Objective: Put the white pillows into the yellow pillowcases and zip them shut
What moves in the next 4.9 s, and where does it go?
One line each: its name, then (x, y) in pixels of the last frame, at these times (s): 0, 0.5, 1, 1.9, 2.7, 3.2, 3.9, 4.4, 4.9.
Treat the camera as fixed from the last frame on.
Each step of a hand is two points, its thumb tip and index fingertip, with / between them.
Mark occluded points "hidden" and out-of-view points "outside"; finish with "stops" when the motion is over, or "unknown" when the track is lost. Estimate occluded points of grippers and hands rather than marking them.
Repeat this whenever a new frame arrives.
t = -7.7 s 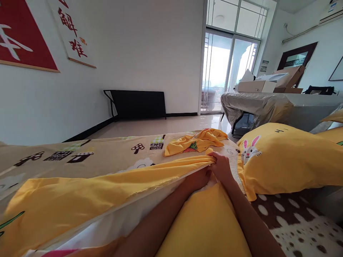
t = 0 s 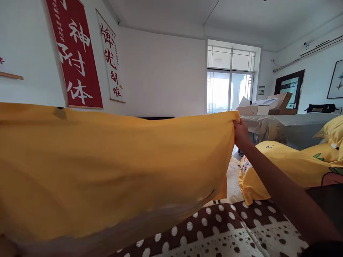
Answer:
yellow pillowcase: (118, 171) (130, 181) (155, 182) (178, 176) (176, 183) (177, 177) (182, 175) (183, 172) (179, 169)
white pillow: (126, 230) (158, 233) (160, 228) (188, 219) (175, 221) (174, 216) (172, 210) (169, 209) (167, 204)
right hand: (234, 118)/(236, 121) (231, 124)/(232, 125) (228, 126)/(228, 126) (223, 178)/(220, 175) (221, 182)/(219, 184) (219, 198)/(212, 192) (218, 188)/(213, 185) (230, 204)/(220, 194) (222, 179)/(219, 174)

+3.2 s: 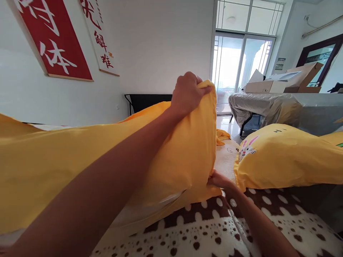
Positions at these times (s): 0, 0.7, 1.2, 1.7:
yellow pillowcase: (147, 164) (154, 162) (158, 158) (152, 154)
white pillow: (134, 214) (128, 209) (128, 206) (123, 201)
left hand: (211, 90)/(203, 97) (204, 89)/(199, 91) (206, 90)/(199, 90) (182, 110)/(177, 118)
right hand: (205, 186)/(199, 179) (203, 177)/(199, 173) (216, 195)/(207, 182) (209, 169)/(206, 162)

